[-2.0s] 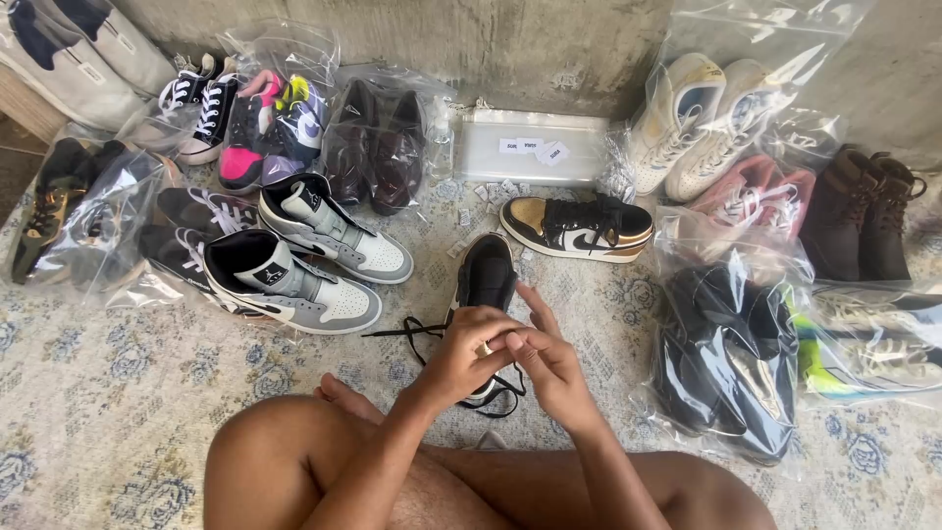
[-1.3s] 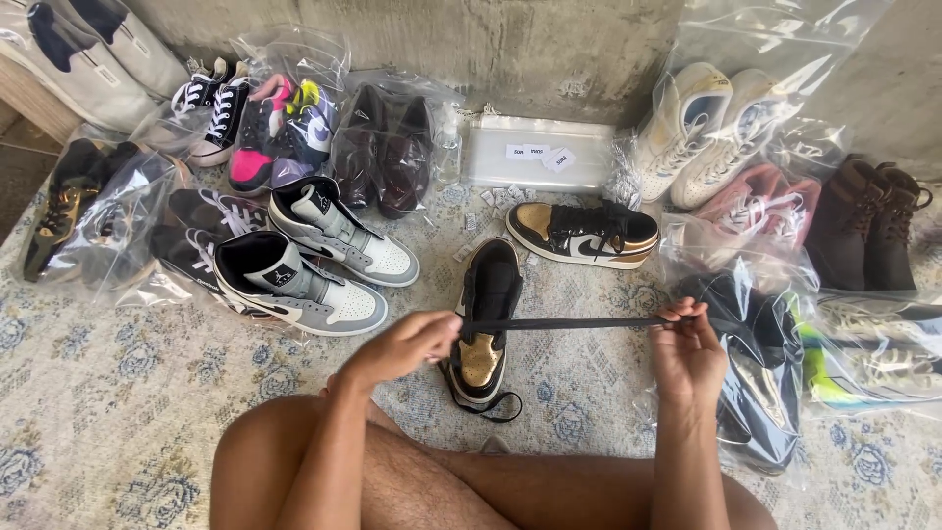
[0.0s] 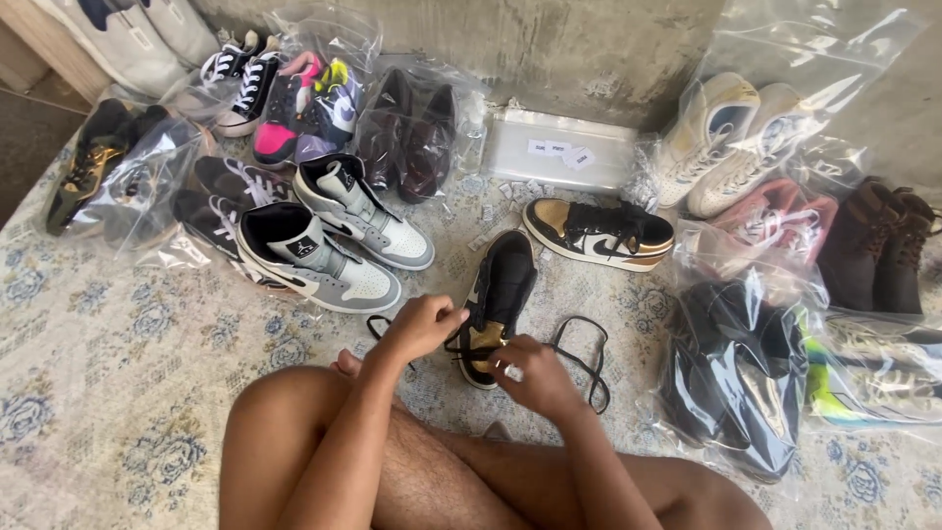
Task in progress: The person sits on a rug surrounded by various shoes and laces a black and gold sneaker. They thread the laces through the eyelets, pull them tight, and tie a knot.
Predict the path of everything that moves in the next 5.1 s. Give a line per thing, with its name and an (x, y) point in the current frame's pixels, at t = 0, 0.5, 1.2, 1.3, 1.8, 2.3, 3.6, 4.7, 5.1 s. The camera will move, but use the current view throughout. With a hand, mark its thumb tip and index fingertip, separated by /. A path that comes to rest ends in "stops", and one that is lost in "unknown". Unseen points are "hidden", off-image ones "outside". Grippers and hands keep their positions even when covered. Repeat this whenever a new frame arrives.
black shoelace: (548, 347) (541, 353) (513, 349) (510, 341) (543, 337) (520, 359) (568, 319) (545, 341) (523, 344)
left hand: (461, 315)/(446, 334) (465, 294)/(467, 302) (485, 321)/(498, 310) (494, 329)/(505, 318) (478, 322)/(490, 317) (509, 354)/(506, 354) (446, 330)/(447, 333) (499, 316)/(503, 313) (514, 327)/(517, 320)
right hand: (492, 368)/(492, 364) (459, 365)/(464, 360) (529, 320)/(531, 298) (520, 332)/(525, 292) (576, 336)/(576, 300) (529, 359)/(530, 309) (644, 318)/(661, 291) (568, 317)/(569, 300) (526, 330)/(534, 318)

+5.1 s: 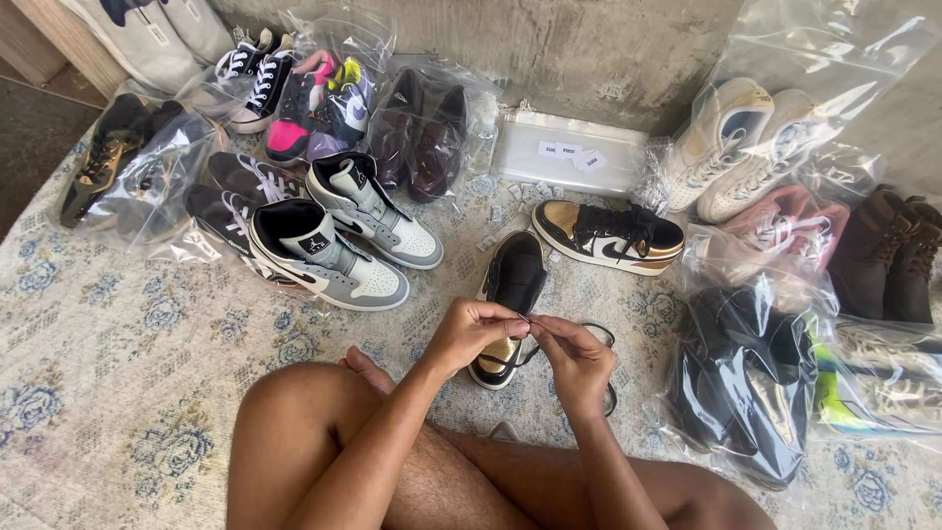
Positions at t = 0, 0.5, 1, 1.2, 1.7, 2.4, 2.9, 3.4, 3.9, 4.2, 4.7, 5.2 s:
black shoelace: (530, 346) (526, 347) (526, 351) (525, 353) (523, 362) (538, 347) (565, 318) (499, 282) (536, 314) (468, 321) (569, 326) (492, 294)
left hand: (522, 328)/(524, 321) (520, 322)/(521, 314) (519, 320)/(520, 311) (519, 321)/(521, 311) (524, 324)/(524, 315) (545, 349)/(545, 343) (491, 317)/(477, 347) (301, 238)/(305, 274) (420, 309)/(396, 301) (550, 350)/(554, 333) (503, 337)/(499, 362) (317, 253)/(312, 288)
right hand: (533, 331)/(542, 320) (526, 333)/(536, 321) (523, 331)/(527, 321) (522, 330)/(522, 322) (523, 334)/(518, 334) (548, 321)/(541, 327) (657, 308)/(651, 302) (700, 330)/(694, 323) (663, 312)/(656, 306) (552, 333)/(541, 330) (649, 318)/(643, 308) (669, 331)/(662, 334)

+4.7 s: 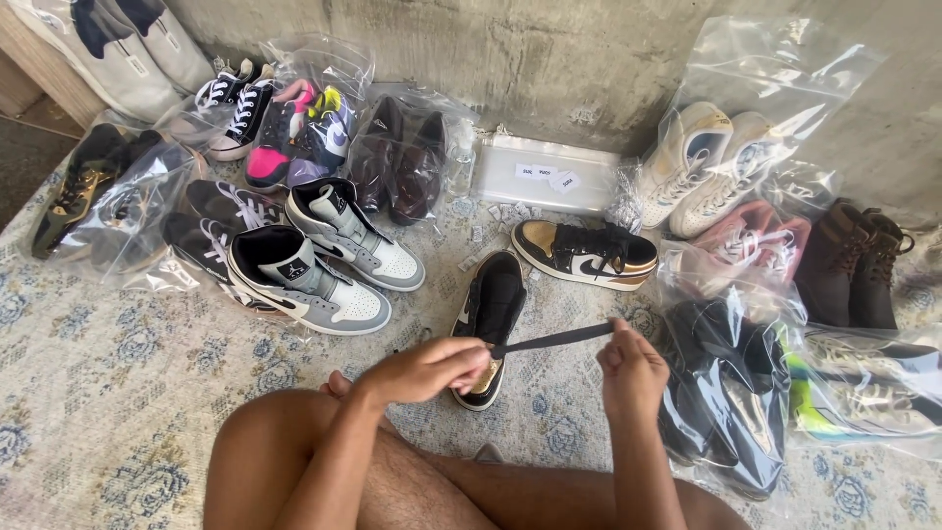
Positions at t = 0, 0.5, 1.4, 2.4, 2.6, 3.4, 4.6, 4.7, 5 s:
black shoelace: (545, 340) (469, 312) (385, 338) (495, 393) (499, 398) (497, 400) (492, 396) (492, 393) (507, 389)
left hand: (481, 354)/(477, 379) (293, 278)/(289, 312) (109, 309)/(151, 348) (479, 368)/(475, 373) (469, 340)/(466, 353) (491, 352)/(499, 311) (477, 335)/(470, 329) (482, 333)/(483, 319) (476, 349)/(481, 344)
right hand: (621, 330)/(615, 321) (643, 342)/(636, 345) (635, 354)/(629, 359) (500, 376)/(491, 382) (509, 373)/(499, 378) (512, 360)/(500, 372) (501, 360)/(497, 348) (501, 359)/(497, 349) (539, 357)/(536, 362)

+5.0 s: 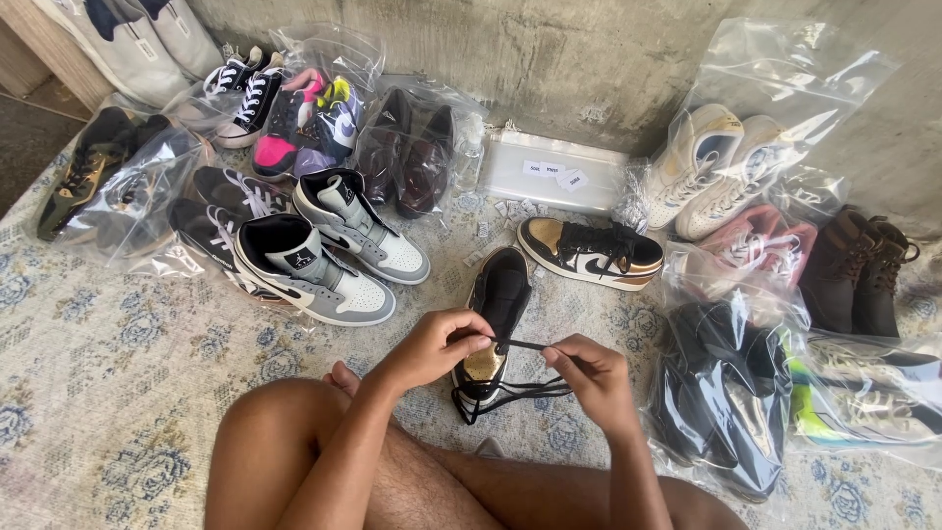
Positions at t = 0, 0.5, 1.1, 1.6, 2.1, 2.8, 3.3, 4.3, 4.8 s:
black shoelace: (515, 386) (518, 332) (513, 381) (476, 313) (460, 318) (423, 350) (423, 350) (403, 350) (403, 356)
left hand: (486, 346)/(491, 341) (421, 313)/(424, 317) (511, 367)/(514, 363) (360, 271)/(358, 252) (301, 287)/(298, 275) (497, 395)/(489, 402) (491, 399)/(488, 394) (481, 354)/(481, 354) (485, 353)/(488, 351)
right hand: (549, 355)/(545, 360) (630, 357)/(620, 362) (515, 360)/(514, 369) (589, 364)/(583, 377) (623, 358)/(624, 373) (519, 404)/(512, 407) (503, 402)/(503, 409) (503, 342)/(514, 351) (513, 353)/(510, 355)

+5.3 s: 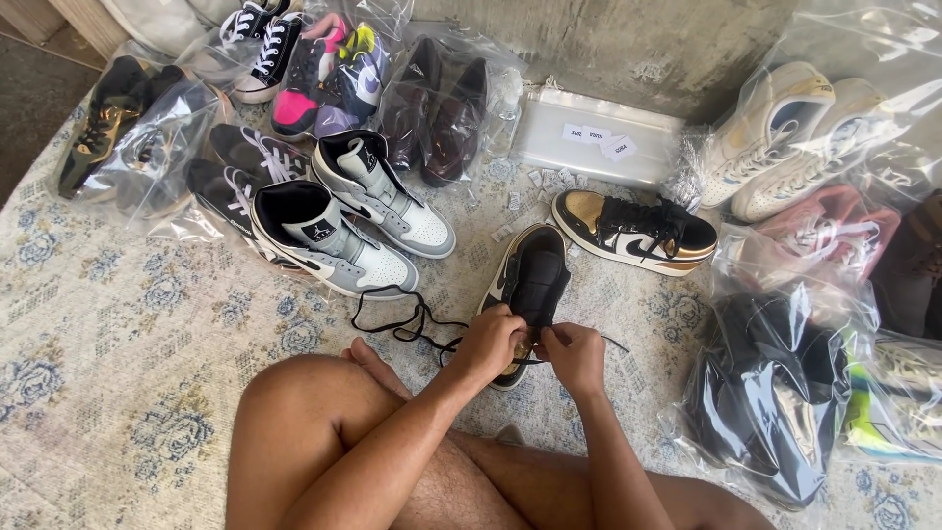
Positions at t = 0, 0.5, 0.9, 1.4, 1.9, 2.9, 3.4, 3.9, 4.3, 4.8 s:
black shoelace: (427, 333) (428, 335) (427, 335) (430, 334) (444, 344) (446, 344) (443, 345) (448, 345) (535, 339) (533, 342)
right hand: (545, 336)/(542, 336) (546, 336)/(543, 337) (541, 335)/(539, 336) (549, 345)/(548, 344) (595, 365)/(594, 363) (567, 356)/(568, 358) (585, 348)/(579, 350) (605, 344)/(597, 354) (659, 353)/(650, 363) (716, 379)/(711, 387)

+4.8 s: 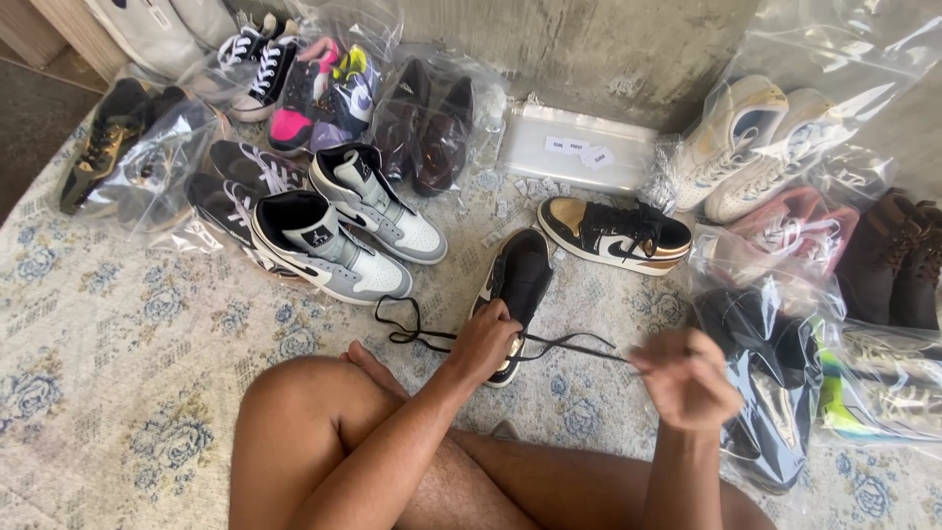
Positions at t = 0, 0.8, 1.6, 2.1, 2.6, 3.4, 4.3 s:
black shoelace: (523, 339) (510, 338) (542, 348) (536, 342) (546, 341) (547, 366) (548, 352)
left hand: (513, 334)/(517, 330) (504, 338)/(501, 338) (489, 334)/(485, 349) (494, 321)/(490, 339) (496, 322)/(494, 335) (538, 346)/(537, 360) (521, 332)/(516, 345)
right hand: (691, 360)/(686, 367) (525, 348)/(534, 338) (622, 386)/(641, 374) (537, 366)/(548, 356) (631, 327)/(616, 367) (544, 339)/(530, 338) (563, 336)/(556, 313)

